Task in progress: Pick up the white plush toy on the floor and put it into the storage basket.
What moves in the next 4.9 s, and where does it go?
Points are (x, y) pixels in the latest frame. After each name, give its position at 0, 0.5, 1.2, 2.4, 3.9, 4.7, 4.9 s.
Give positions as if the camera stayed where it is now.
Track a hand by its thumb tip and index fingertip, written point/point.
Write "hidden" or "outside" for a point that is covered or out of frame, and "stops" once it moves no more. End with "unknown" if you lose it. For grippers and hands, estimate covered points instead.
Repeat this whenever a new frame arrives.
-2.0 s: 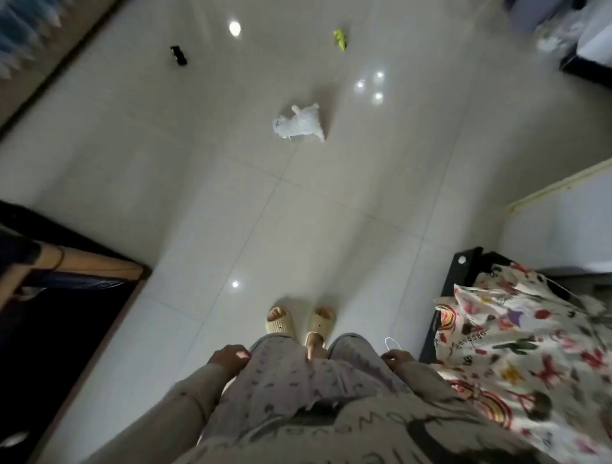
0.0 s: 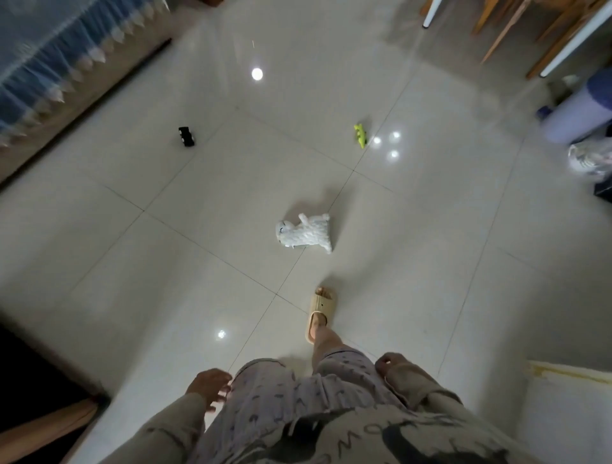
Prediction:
white plush toy: (306, 233) (306, 233) (306, 233) (308, 251) (332, 128) (334, 25) (326, 3)
left hand: (226, 384)/(230, 387) (268, 286)/(275, 288) (276, 231)/(278, 236) (276, 240)/(274, 244) (286, 121)/(282, 120) (297, 22)/(292, 27) (291, 3)/(285, 9)
right hand: (380, 371)/(377, 370) (389, 285)/(387, 285) (350, 241)/(347, 238) (339, 239)/(335, 247) (376, 116)/(375, 117) (371, 3)/(369, 12) outside

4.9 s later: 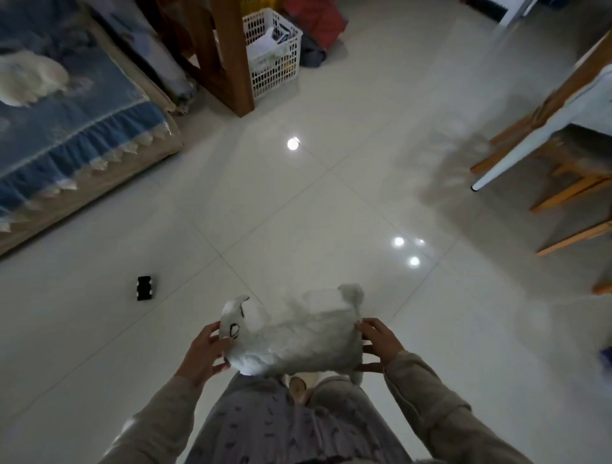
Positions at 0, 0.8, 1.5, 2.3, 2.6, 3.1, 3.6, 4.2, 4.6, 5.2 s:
white plush toy: (294, 337) (321, 147) (329, 61) outside outside outside outside (270, 11) (252, 42) (252, 44)
left hand: (231, 343)/(230, 327) (273, 142)/(275, 134) (291, 68)/(290, 68) outside outside outside outside (251, 16)/(247, 24) (235, 47)/(231, 53) (253, 39)/(253, 45)
right hand: (353, 324)/(352, 325) (369, 152)/(368, 160) (365, 58)/(365, 65) outside outside outside outside (283, 0)/(286, 6) (264, 30)/(266, 37) (279, 28)/(280, 33)

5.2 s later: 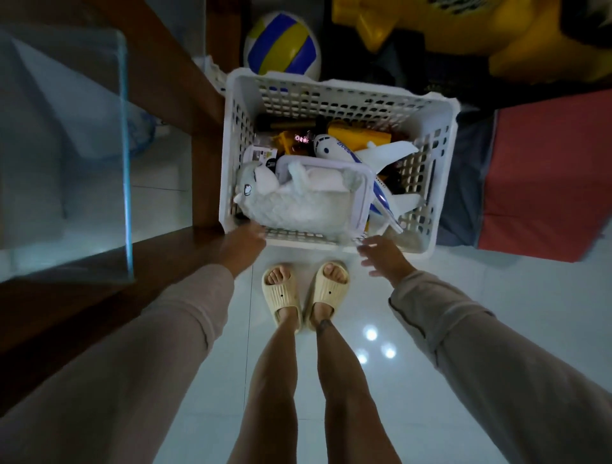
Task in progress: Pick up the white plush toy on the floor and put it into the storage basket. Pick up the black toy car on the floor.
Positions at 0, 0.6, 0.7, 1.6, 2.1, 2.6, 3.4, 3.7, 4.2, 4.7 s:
left hand: (259, 239)/(260, 234) outside outside outside outside outside outside outside outside outside
right hand: (358, 249)/(359, 246) outside outside (486, 441)/(477, 432) outside outside outside outside outside outside

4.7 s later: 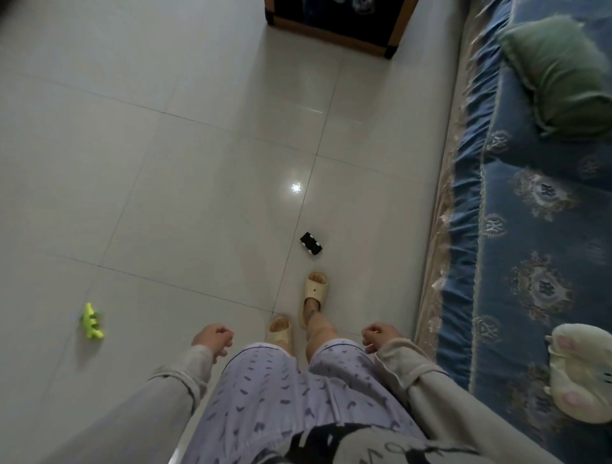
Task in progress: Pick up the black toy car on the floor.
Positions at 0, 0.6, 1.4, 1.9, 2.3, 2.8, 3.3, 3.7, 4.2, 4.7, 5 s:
black toy car: (311, 243) (311, 243) (309, 247) (325, 260) (355, 266) (346, 241) (259, 235) (202, 227) (91, 223) outside outside
left hand: (227, 337)/(232, 339) (273, 257)/(277, 258) (264, 266)/(265, 268) (270, 244)/(272, 247) (227, 284)/(233, 288) (231, 369)/(236, 367) (244, 401)/(247, 398) (102, 401)/(105, 395) (37, 396)/(43, 394) outside outside
right hand: (366, 338)/(364, 341) (362, 255)/(359, 260) (305, 248)/(313, 247) (318, 261)/(327, 260) (348, 273)/(359, 268) (351, 250)/(355, 245) (261, 242)/(264, 229) (205, 233)/(215, 223) (101, 229)/(101, 224) outside outside

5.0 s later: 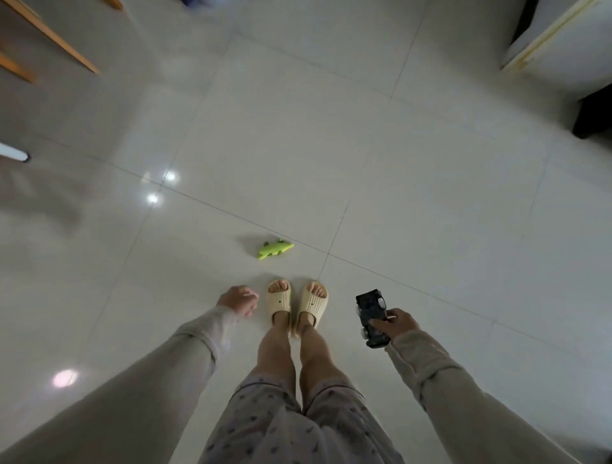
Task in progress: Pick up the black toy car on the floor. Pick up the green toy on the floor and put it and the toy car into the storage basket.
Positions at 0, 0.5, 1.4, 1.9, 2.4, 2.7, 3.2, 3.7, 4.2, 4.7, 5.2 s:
black toy car: (374, 319) (341, 278) (333, 288) (351, 327) (383, 320) (348, 296) (237, 312) (133, 291) outside outside outside
green toy crocodile: (275, 249) (276, 250) (266, 288) (230, 321) (230, 346) (244, 402) (280, 444) (149, 419) (128, 416) (85, 426) outside
left hand: (255, 299)/(258, 305) (276, 248)/(273, 242) (278, 271)/(268, 266) (223, 322)/(210, 316) (213, 371)/(204, 371) (227, 444)/(222, 449) outside outside outside outside outside
right hand: (369, 322)/(381, 318) (337, 280)/(344, 279) (329, 289)/(337, 286) (343, 335)/(360, 328) (377, 331)/(392, 323) (344, 306)/(356, 294) (235, 328)/(244, 302) (131, 304)/(150, 286) outside outside outside

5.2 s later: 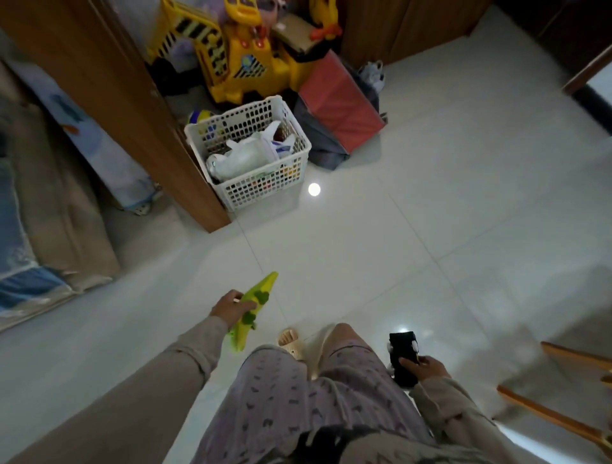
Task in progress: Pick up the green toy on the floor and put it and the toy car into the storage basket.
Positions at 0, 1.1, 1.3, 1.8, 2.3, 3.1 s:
black toy car: (404, 359) (336, 152) (328, 148) (306, 135) (286, 146) (274, 155)
green toy crocodile: (251, 308) (243, 205) (224, 158) (229, 146) (235, 161) (241, 170)
left hand: (255, 307)/(246, 305) (243, 200)/(234, 204) (226, 154)/(218, 157) (231, 142)/(225, 149) (236, 162)/(232, 161) (238, 171)/(234, 169)
right hand: (398, 365)/(405, 371) (333, 151)/(342, 155) (325, 147)/(337, 152) (300, 134)/(309, 139) (283, 145)/(290, 150) (275, 155)/(279, 155)

